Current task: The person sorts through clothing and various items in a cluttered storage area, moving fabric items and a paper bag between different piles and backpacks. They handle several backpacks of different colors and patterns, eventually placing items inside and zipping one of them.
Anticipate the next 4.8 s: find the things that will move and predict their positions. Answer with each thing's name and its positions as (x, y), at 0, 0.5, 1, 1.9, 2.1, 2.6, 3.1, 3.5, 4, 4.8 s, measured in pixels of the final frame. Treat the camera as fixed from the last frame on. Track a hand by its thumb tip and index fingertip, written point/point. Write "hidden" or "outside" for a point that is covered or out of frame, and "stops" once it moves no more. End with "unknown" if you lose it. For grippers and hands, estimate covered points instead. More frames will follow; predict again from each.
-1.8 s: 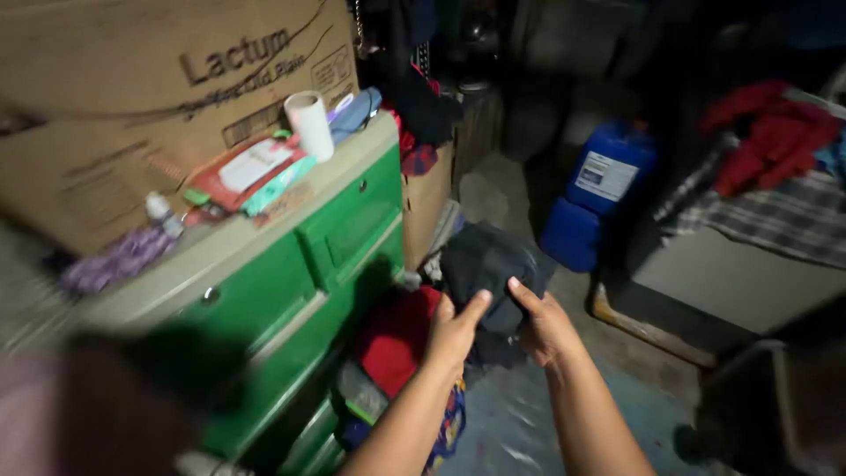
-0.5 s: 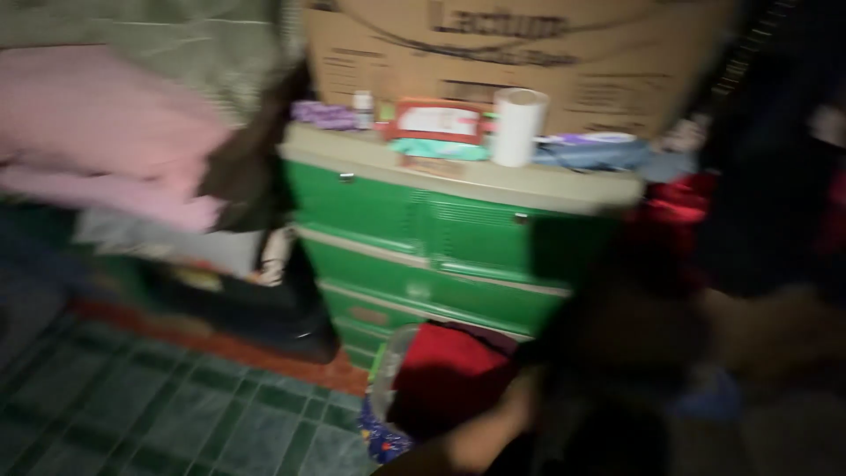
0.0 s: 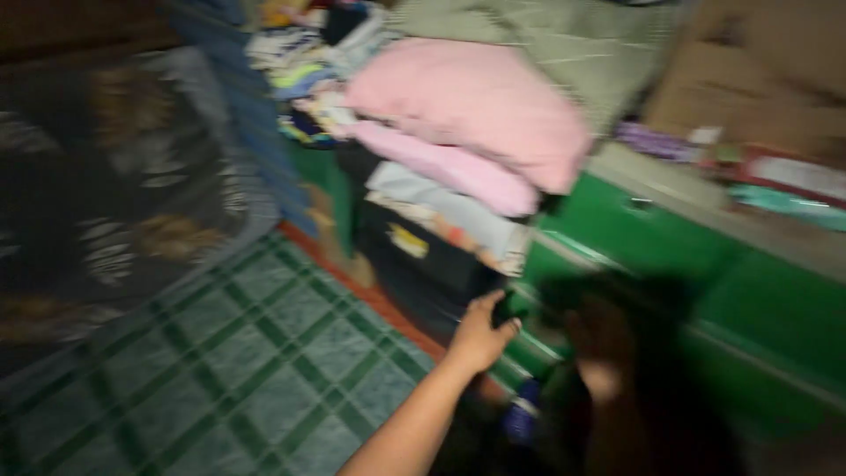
stack of folded light blue jeans: hidden (382, 95) (382, 95) (440, 126) (437, 117) (433, 118) (467, 100) (433, 117) (439, 119) (414, 65)
left hand: (516, 322)/(499, 290) (248, 247)/(239, 229) (308, 127)/(306, 120) (396, 108)/(400, 107) (399, 99)/(401, 108) (404, 83)/(408, 100) (420, 95)/(427, 87) (411, 85)/(399, 98) (414, 76)/(419, 99) (377, 52)/(389, 45)
right hand: (575, 319)/(589, 306) (308, 233)/(320, 216) (320, 118)/(331, 107) (461, 136)/(468, 148) (452, 110)/(465, 121) (460, 106)/(476, 111) (453, 101)/(469, 106) (452, 112)/(466, 119) (449, 121)/(461, 130) (422, 84)/(434, 87)

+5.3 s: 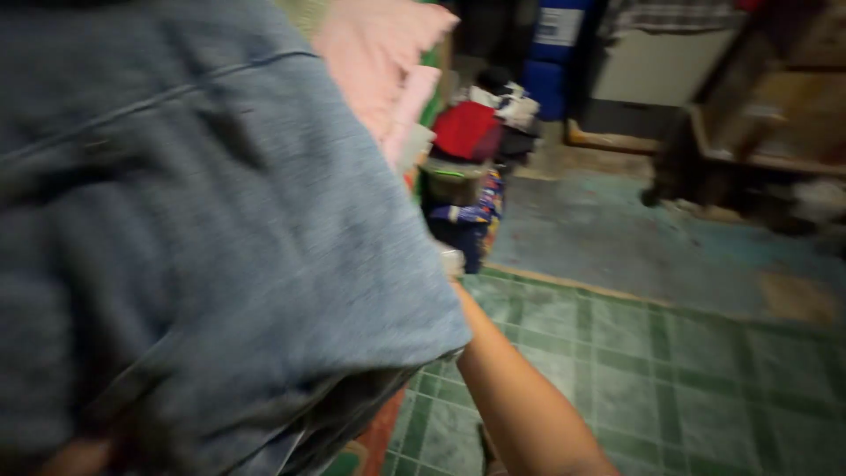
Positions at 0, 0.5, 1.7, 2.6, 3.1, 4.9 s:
stack of folded light blue jeans: (225, 238) (617, 256) (702, 98) (542, 12) outside outside
left hand: (169, 359)/(206, 343) (560, 289)/(584, 312) (662, 88)/(642, 88) (519, 26)/(508, 24) outside outside
right hand: (401, 237)/(363, 227) (757, 241)/(677, 248) (744, 80)/(743, 69) (558, 2)/outside outside outside

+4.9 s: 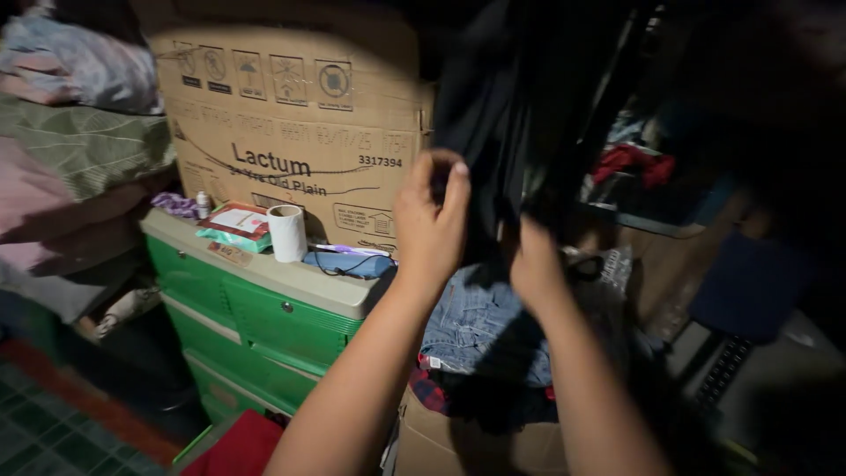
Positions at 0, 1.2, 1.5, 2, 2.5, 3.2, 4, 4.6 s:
long black garment: (482, 145) outside hidden hidden hidden hidden hidden hidden
left hand: (466, 168)/(459, 160) outside outside unknown
right hand: (502, 240)/(497, 227) outside unknown

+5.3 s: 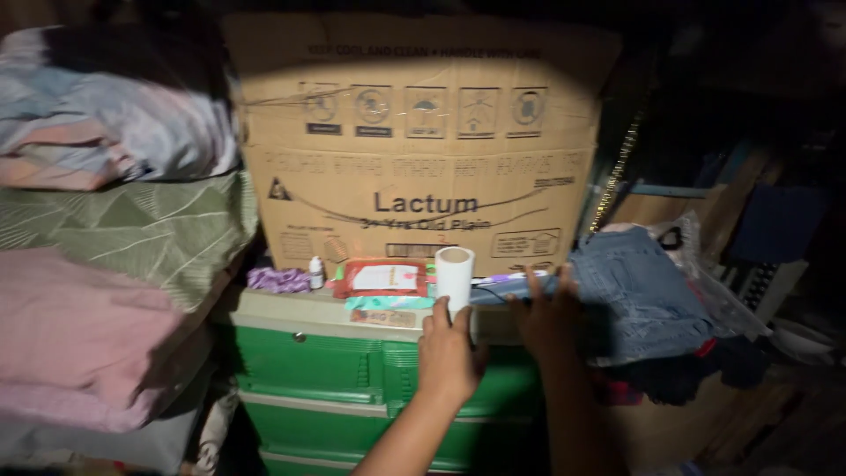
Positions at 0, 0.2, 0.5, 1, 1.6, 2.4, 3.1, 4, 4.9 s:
red fabric bag: hidden hidden hidden (23, 300) (23, 300) (23, 300) (81, 283) outside outside
navy blue shorts: hidden hidden hidden hidden hidden hidden hidden (49, 288) (90, 313)
left hand: (483, 348)/(464, 307) (450, 353)/(441, 323) (243, 393)/(239, 395) unknown
right hand: (508, 297)/(522, 271) (488, 296)/(499, 277) (381, 322)/(387, 314) outside outside outside (135, 300)/(147, 283) (78, 260)/(113, 252) (80, 326)/(106, 292)

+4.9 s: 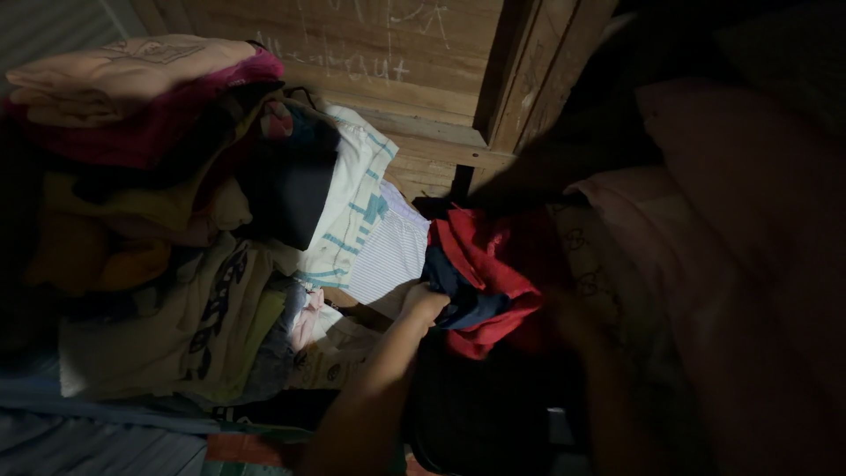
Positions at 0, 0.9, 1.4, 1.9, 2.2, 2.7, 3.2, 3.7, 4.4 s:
red fabric bag: (509, 278) (510, 323) (504, 364) (459, 364) stops
navy blue shorts: (463, 297) (479, 289) outside outside outside outside outside hidden hidden
left hand: (448, 299)/(447, 292) (496, 322)/(493, 296) (311, 365)/(336, 323) outside/(169, 468) outside outside outside outside unknown
right hand: (510, 334)/(518, 283) (519, 318)/(532, 294) (566, 358)/(567, 349) (409, 474)/(418, 471) outside outside outside outside unknown

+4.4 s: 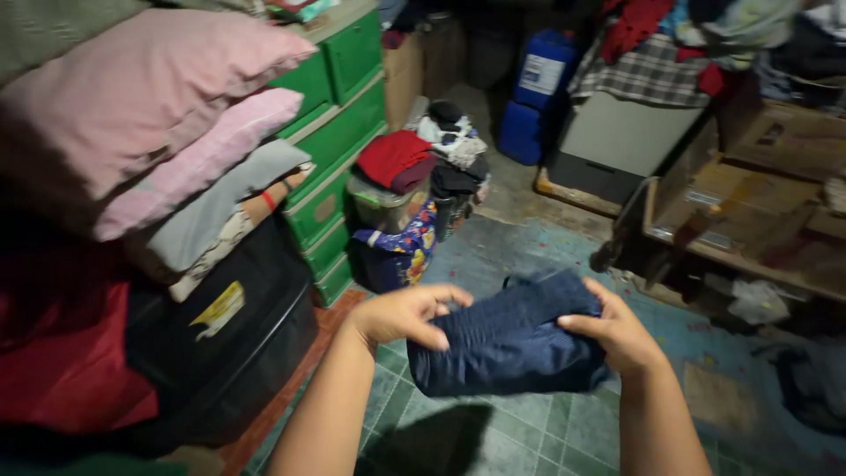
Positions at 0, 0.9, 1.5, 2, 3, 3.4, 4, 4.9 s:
red fabric bag: (66, 357) (66, 357) (66, 357) (66, 357) (66, 357) (66, 357) (66, 357) (66, 323)
navy blue shorts: (509, 337) (495, 324) (465, 286) (409, 134) (392, 115) (385, 115) hidden hidden
left hand: (438, 336)/(470, 301) (447, 273)/(477, 280) (405, 249)/(420, 249) (378, 143)/(368, 130) (386, 162)/(370, 160) (348, 232)/(326, 245) (277, 383)/(236, 408) outside
right hand: (557, 317)/(554, 286) (587, 293)/(567, 292) (522, 259)/(520, 261) (450, 121)/(451, 124) (388, 157)/(379, 140) (354, 229)/(335, 233) (270, 349)/(237, 350) (40, 333)/(19, 328)

